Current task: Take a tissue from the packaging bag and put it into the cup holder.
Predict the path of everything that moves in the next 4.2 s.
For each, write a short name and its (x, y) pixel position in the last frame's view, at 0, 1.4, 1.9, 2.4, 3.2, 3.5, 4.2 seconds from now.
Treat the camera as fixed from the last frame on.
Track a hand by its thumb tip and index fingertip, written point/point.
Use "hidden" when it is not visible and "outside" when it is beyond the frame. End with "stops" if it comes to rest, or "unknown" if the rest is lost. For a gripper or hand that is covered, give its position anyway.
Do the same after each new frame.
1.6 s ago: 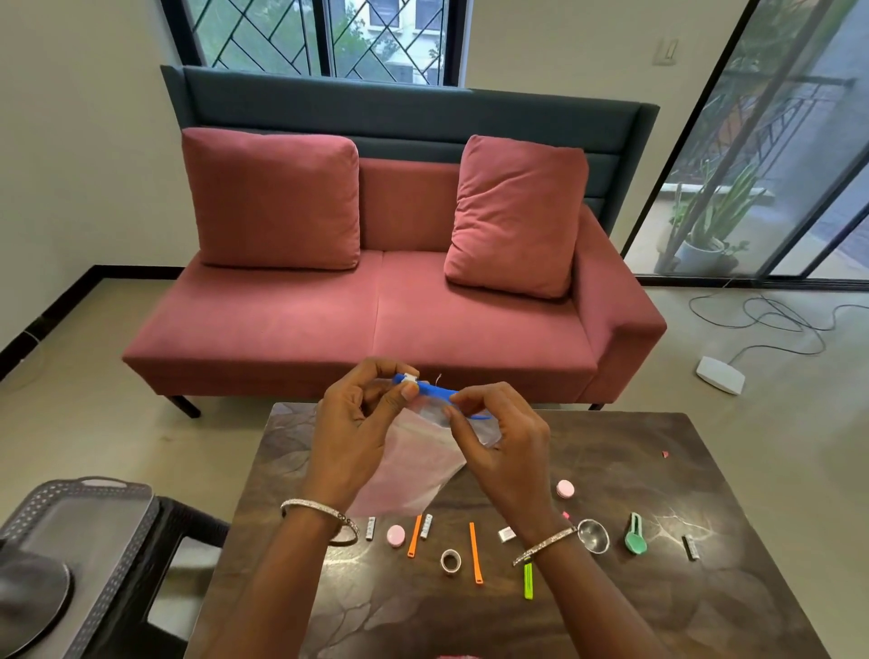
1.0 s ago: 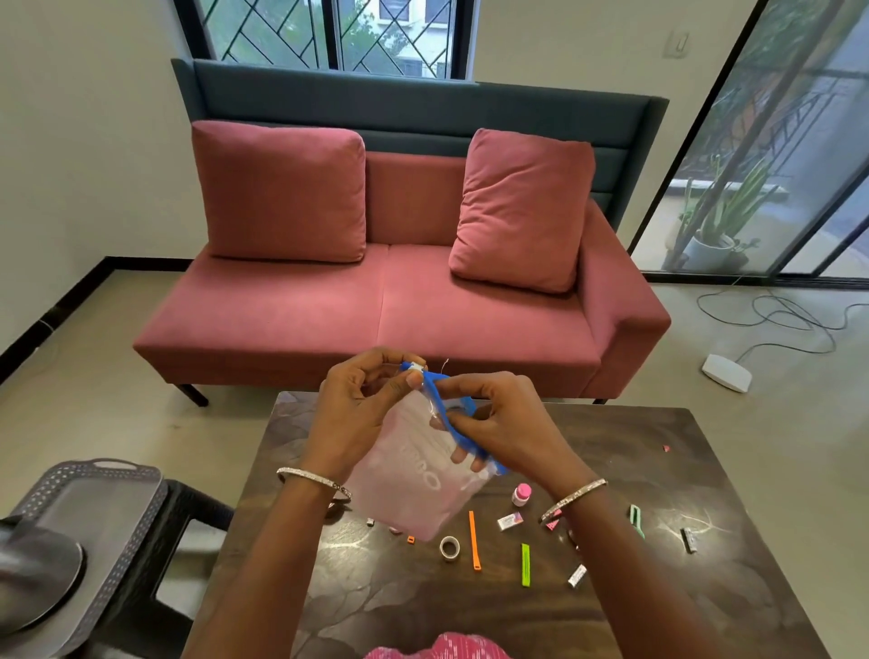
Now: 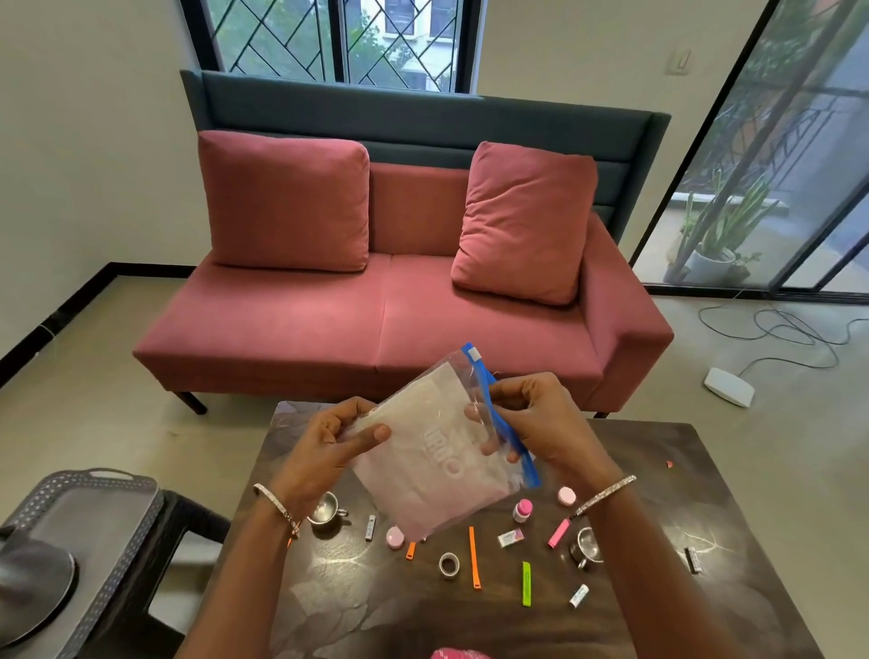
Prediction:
clear zip bag of tissues with blue seal: (437, 446) (423, 438) (434, 440) (425, 442) (320, 588) (316, 606) (312, 591)
white tissue: (434, 448) (577, 337) (471, 381) (439, 410) (392, 479) (376, 490) (365, 453)
left hand: (390, 433)/(386, 429) (374, 450)/(379, 446) (387, 444)/(394, 432) (396, 387)/(397, 382) (290, 539)/(294, 543) (286, 552)/(288, 555) (276, 524)/(284, 521)
right hand: (468, 412)/(467, 400) (613, 336)/(590, 317) (464, 390)/(475, 392) (441, 428)/(451, 421) (413, 472)/(399, 462) (395, 477)/(382, 466) (380, 450)/(369, 438)

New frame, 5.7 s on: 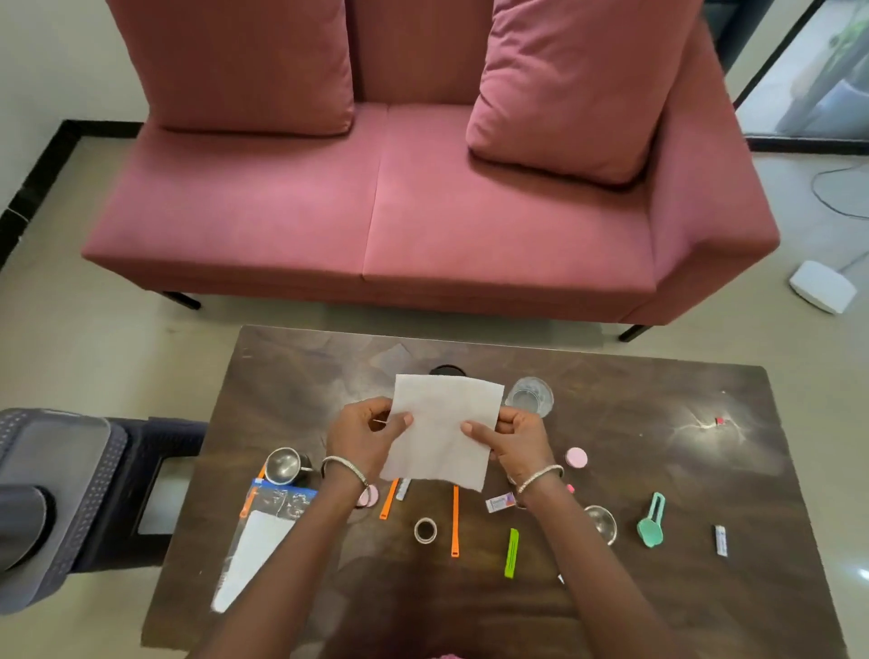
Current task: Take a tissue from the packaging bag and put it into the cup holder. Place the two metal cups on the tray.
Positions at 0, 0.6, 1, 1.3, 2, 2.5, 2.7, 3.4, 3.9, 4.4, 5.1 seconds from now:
white tissue: (443, 429) (454, 358) (447, 371) (448, 373) stops
small steel cup with handle: (284, 466) (284, 466) (284, 466) (284, 466) (284, 466) (284, 466) (284, 466) (284, 466) (284, 466) (286, 465) (316, 461)
left hand: (408, 413)/(407, 411) (430, 364)/(422, 363) (434, 384)/(425, 383) (438, 392)/(430, 394) (422, 381)/(417, 390) (436, 401)/(419, 386) (422, 419)/(413, 406) (296, 585)/(299, 583) (193, 641)/(198, 636) (274, 506)/(265, 462) (330, 478)/(306, 448)
right hand: (463, 429)/(470, 417) (470, 359)/(475, 363) (461, 375)/(467, 376) (457, 381)/(467, 381) (464, 390)/(469, 391) (466, 381)/(475, 384) (474, 392)/(480, 388) (387, 579)/(387, 578) outside (364, 584)/(359, 584) (437, 515)/(432, 511)

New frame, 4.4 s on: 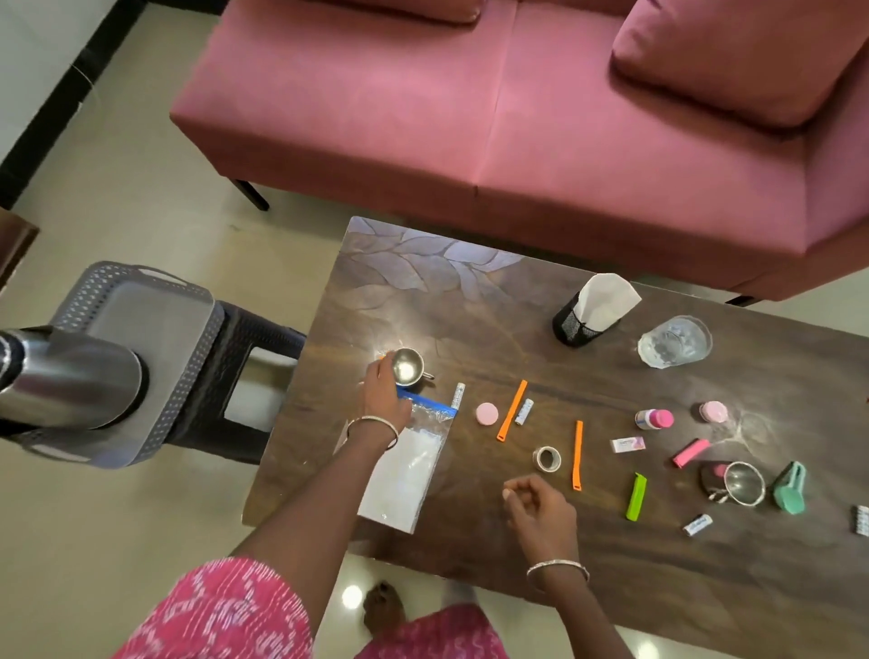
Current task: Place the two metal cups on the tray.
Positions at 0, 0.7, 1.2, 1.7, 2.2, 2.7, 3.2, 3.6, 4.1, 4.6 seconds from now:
small steel cup with handle: (406, 367) (453, 364) (636, 367) (674, 389) (656, 398) (525, 434) (104, 527) outside outside (37, 275)
small steel cup with handle: (736, 484) (736, 484) (736, 484) (724, 482) (741, 491) (630, 497) (284, 504) (40, 475) (18, 324) (100, 282)
left hand: (403, 404)/(394, 357) (478, 382)/(455, 346) (674, 395)/(656, 345) (715, 420)/(692, 370) (695, 430)/(676, 378) (571, 470)/(535, 404) (121, 571)/(79, 513) outside outside (43, 271)/(10, 258)
right hand: (507, 497)/(505, 496) (589, 441)/(587, 435) (825, 500)/(828, 495) (736, 502)/(750, 448) (743, 504)/(764, 475) (607, 501)/(644, 491) (222, 532)/(268, 500) outside/(22, 470) outside/(15, 316) (43, 261)/(99, 275)

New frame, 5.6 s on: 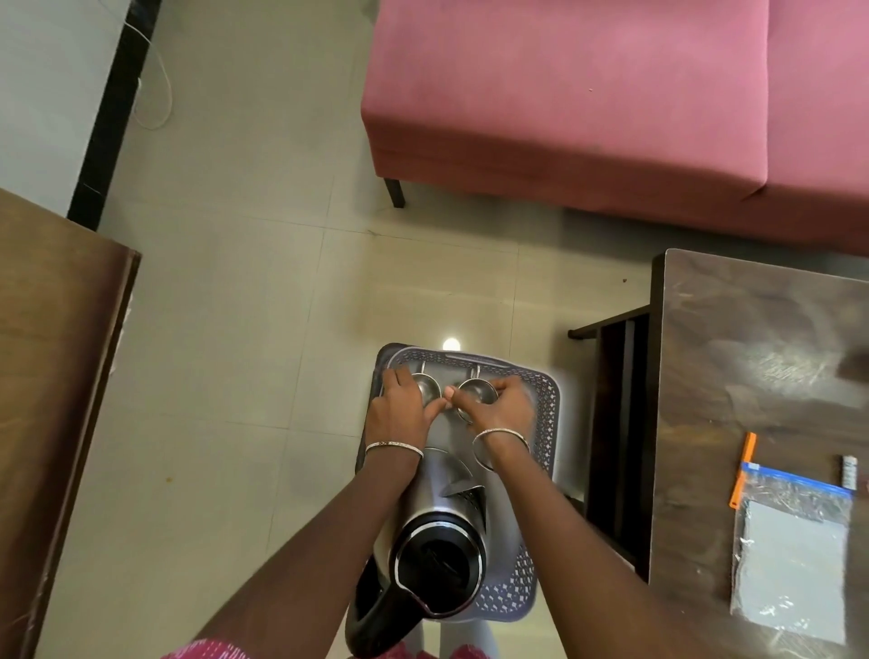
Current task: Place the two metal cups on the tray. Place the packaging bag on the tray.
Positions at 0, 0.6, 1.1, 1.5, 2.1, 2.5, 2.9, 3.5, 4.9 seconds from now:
left hand: (444, 398)/(399, 374) (438, 420)/(400, 362) (471, 470)/(475, 467) outside outside outside (791, 499)/(771, 488) (794, 489)/(791, 492) unknown
right hand: (444, 389)/(485, 388) (446, 399)/(483, 388) (598, 514)/(603, 510) outside outside outside outside/(868, 533) (865, 540)/(841, 524) unknown

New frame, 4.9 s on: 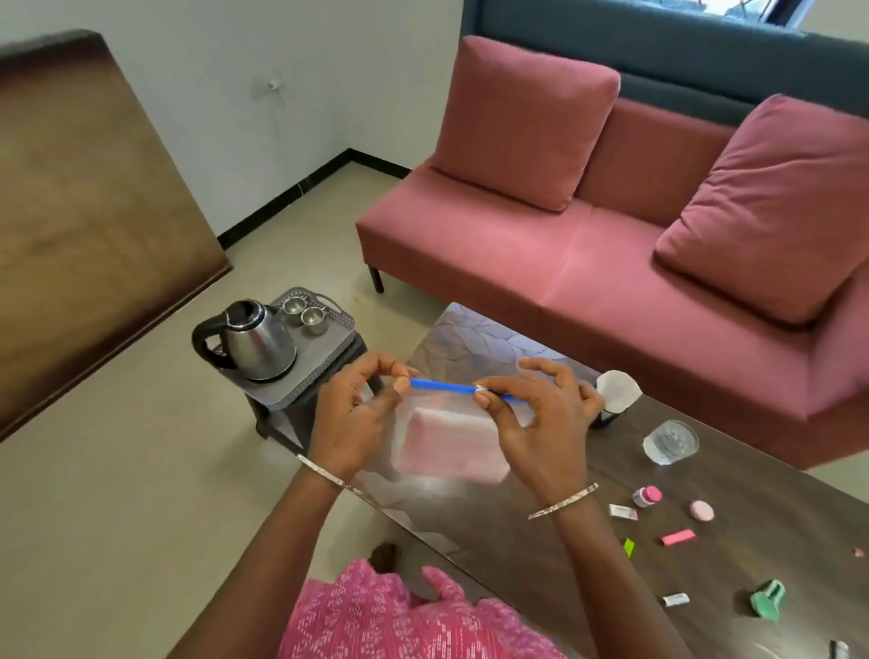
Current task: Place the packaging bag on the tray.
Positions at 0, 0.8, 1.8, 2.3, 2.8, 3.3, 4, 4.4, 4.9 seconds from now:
clear zip bag of tissues with blue seal: (452, 432) (176, 394) (242, 263) (283, 270) (293, 307) (291, 323) (302, 313) stops
left hand: (408, 382)/(408, 382) (88, 348)/(84, 349) (187, 233)/(195, 236) (245, 238)/(250, 243) (260, 271)/(252, 283) (257, 280)/(258, 287) (224, 278)/(229, 281) (225, 301)/(230, 306) (271, 388)/(278, 395)
right hand: (476, 389)/(479, 386) (228, 374)/(227, 360) (260, 233)/(252, 236) (301, 253)/(294, 261) (309, 297)/(302, 306) (302, 315)/(319, 320) (311, 314)/(321, 324) (294, 351)/(288, 351) (325, 436)/(321, 432)

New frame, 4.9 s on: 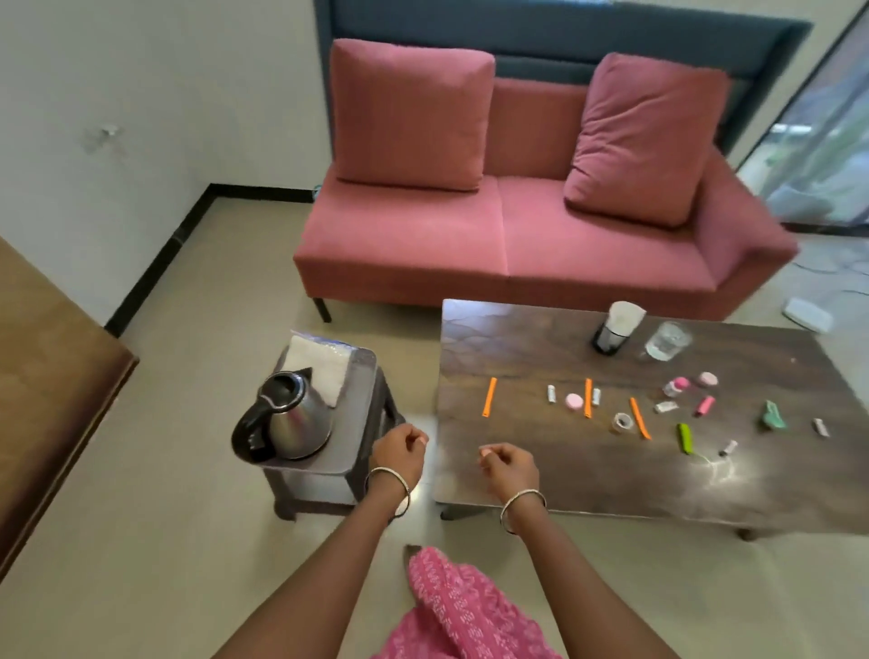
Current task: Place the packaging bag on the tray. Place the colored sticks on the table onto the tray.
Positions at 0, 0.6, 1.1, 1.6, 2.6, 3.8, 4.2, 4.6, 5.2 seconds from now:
orange plastic clip stick: (588, 397) (588, 397) (588, 397) (588, 397) (588, 393) (593, 459) (498, 495) (360, 506) (320, 428)
orange plastic clip stick: (639, 419) (639, 419) (639, 419) (639, 419) (637, 416) (639, 459) (550, 482) (413, 488) (364, 435)
left hand: (420, 438)/(426, 442) (589, 432)/(591, 435) (654, 417)/(658, 420) (614, 404)/(620, 406) (592, 390)/(586, 394) (593, 452)/(596, 447) (502, 500)/(492, 484) (362, 520)/(356, 504) (309, 435)/(317, 427)
right hand: (485, 457)/(478, 456) (673, 457)/(664, 458) (747, 441)/(744, 440) (686, 430)/(679, 430) (634, 411)/(641, 411) (638, 450)/(639, 451) (544, 476)/(549, 477) (408, 478)/(410, 480) (362, 431)/(362, 426)

